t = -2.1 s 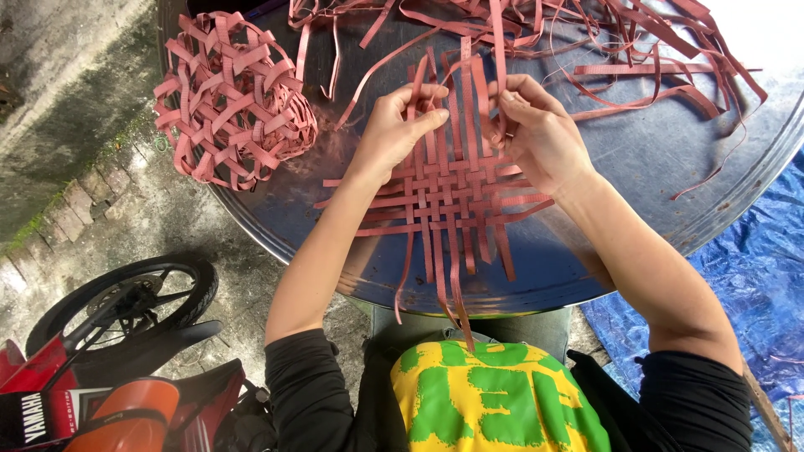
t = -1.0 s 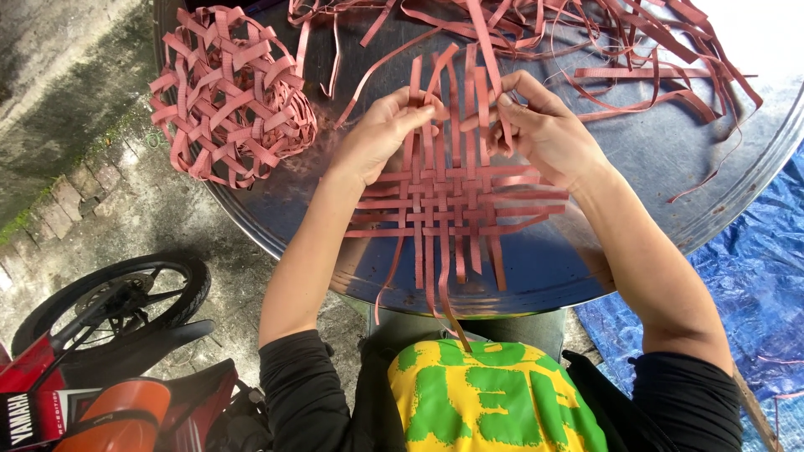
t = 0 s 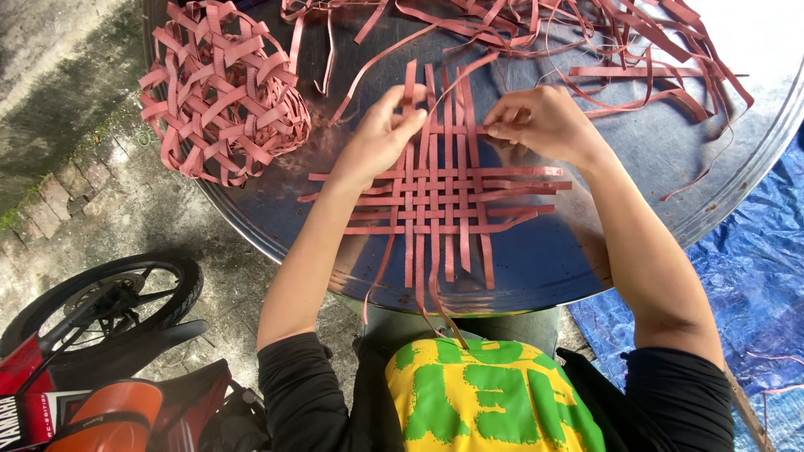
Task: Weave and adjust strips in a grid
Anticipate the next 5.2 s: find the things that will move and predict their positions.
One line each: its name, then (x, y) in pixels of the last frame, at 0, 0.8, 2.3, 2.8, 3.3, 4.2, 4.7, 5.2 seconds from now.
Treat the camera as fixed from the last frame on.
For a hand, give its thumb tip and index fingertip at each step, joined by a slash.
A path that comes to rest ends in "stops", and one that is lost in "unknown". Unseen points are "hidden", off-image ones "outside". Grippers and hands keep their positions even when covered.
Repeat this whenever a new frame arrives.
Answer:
flat pink strip: (457, 129) (446, 122) (444, 134) (439, 131) (438, 130) (438, 128) (450, 129) (448, 131)
left hand: (423, 120)/(423, 93) (386, 235)/(396, 184) (371, 223)/(398, 184) (454, 202)/(429, 149) (452, 199)/(432, 147) (452, 202)/(430, 148) (453, 202)/(430, 148) (459, 203)/(432, 150)
right hand: (493, 137)/(488, 131) (507, 120)/(498, 111) (520, 120)/(518, 112) (520, 114)/(516, 120) (516, 110)/(508, 109) (519, 121)/(510, 118) (528, 119)/(523, 114) (514, 119)/(502, 117)

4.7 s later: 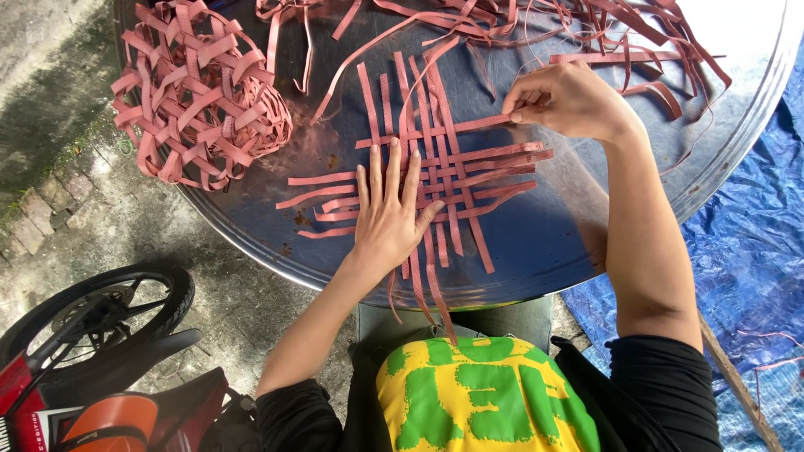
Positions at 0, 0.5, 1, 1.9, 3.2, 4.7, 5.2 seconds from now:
flat pink strip: (435, 131) (432, 133) (433, 142) (430, 150) (430, 149) (421, 143) (421, 149)
left hand: (441, 205)/(416, 151) (447, 205)/(418, 152) (451, 205)/(404, 136) (448, 204)/(401, 140) (423, 195)/(384, 157) (399, 142)/(394, 142) (401, 137)/(390, 110)
right hand: (512, 118)/(507, 113) (498, 119)/(487, 117) (497, 134)/(484, 131) (496, 137)/(482, 137) (477, 155)/(472, 152) (431, 159)/(417, 146) (450, 152)/(425, 140)

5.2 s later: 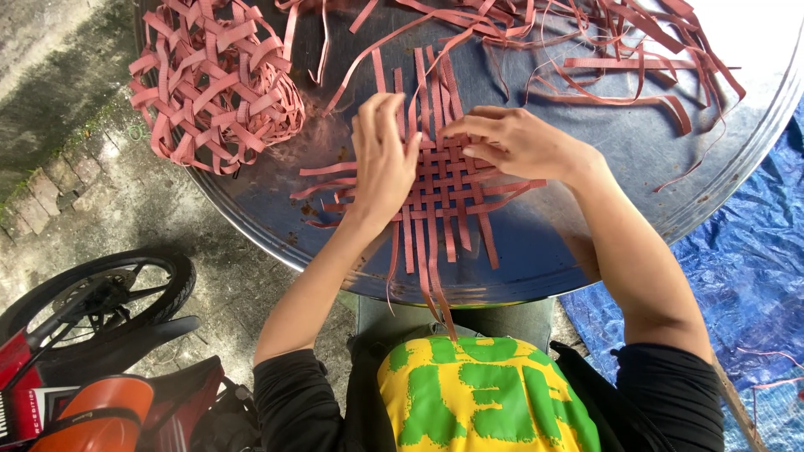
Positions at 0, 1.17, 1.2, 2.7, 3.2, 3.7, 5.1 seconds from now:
flat pink strip: (436, 143) hidden hidden (455, 124) stops
left hand: (416, 131)/(407, 104) (448, 137)/(451, 98) (448, 137)/(451, 95) (454, 145)/(449, 115) (457, 145)/(451, 113) (470, 144)/(469, 110) (456, 174)/(477, 155)
right hand: (465, 148)/(440, 135) (467, 166)/(455, 158) (466, 165)/(456, 157) unknown

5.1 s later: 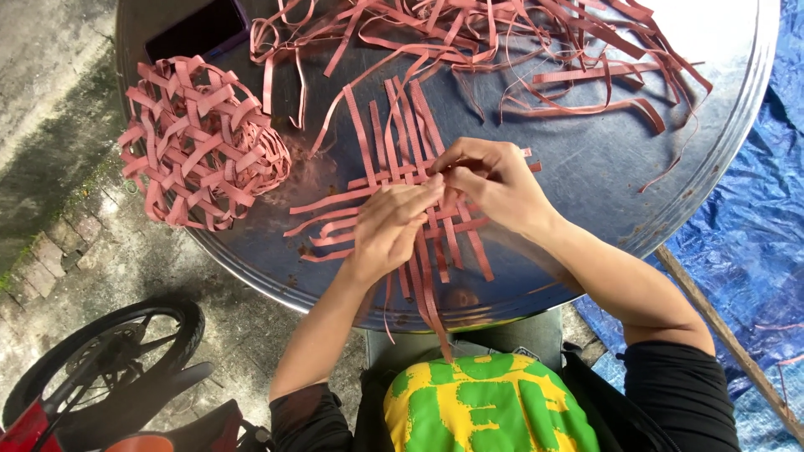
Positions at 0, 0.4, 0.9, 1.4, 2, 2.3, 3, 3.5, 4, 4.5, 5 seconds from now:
pink woven strip grid: (421, 205) (421, 205) (421, 205) (421, 205) (421, 205) (421, 205) (402, 193) (415, 198) (413, 203) (422, 205) (422, 204)
long flat pink strip: hidden (283, 214) (290, 233) (325, 167) (450, 69) (409, 91) (416, 83) (430, 73) (443, 63) (444, 58) (437, 66)
left hand: (423, 210)/(439, 192) (372, 190)/(387, 163) (392, 193)/(411, 171) (322, 166)/(340, 148) (375, 156)/(365, 128) (391, 149)/(368, 124) (365, 131)/(365, 106) (386, 135)/(388, 134) (384, 116)/(364, 108) (401, 144)/(352, 97) (406, 140)/(399, 98)
right hand: (447, 175)/(430, 176) (435, 180)/(420, 183) (440, 169)/(425, 174) (445, 126)/(445, 104) (460, 116)/(447, 125) (430, 135)/(418, 143) (434, 124)/(428, 135) (444, 126)/(445, 135) (452, 114)/(441, 122) (453, 120)/(445, 125) (446, 119)/(437, 125)

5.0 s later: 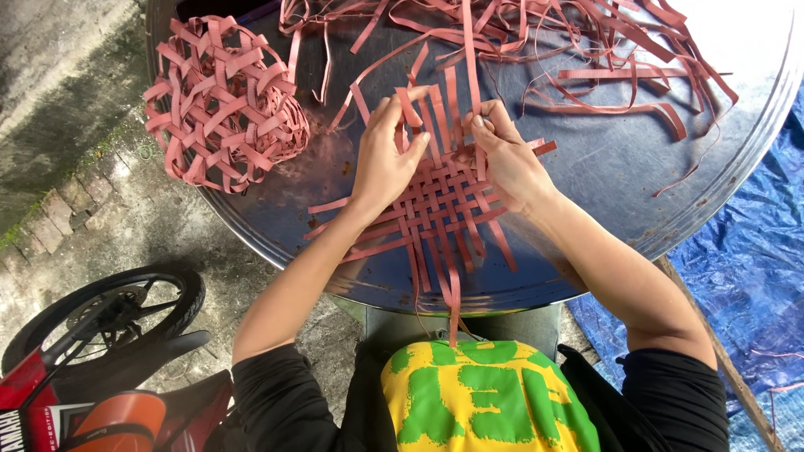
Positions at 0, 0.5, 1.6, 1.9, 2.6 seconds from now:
long flat pink strip: (471, 60) (395, 68) (421, 125) (429, 126) (424, 137)
left hand: (430, 133)/(428, 89) (407, 157)/(452, 126) (432, 201)/(412, 146) (457, 198)/(409, 120) (450, 197)/(406, 124)
right hand: (474, 115)/(464, 121) (484, 111)/(479, 99) (494, 127)/(484, 99) (522, 111)/(506, 122) (519, 117)/(496, 128)

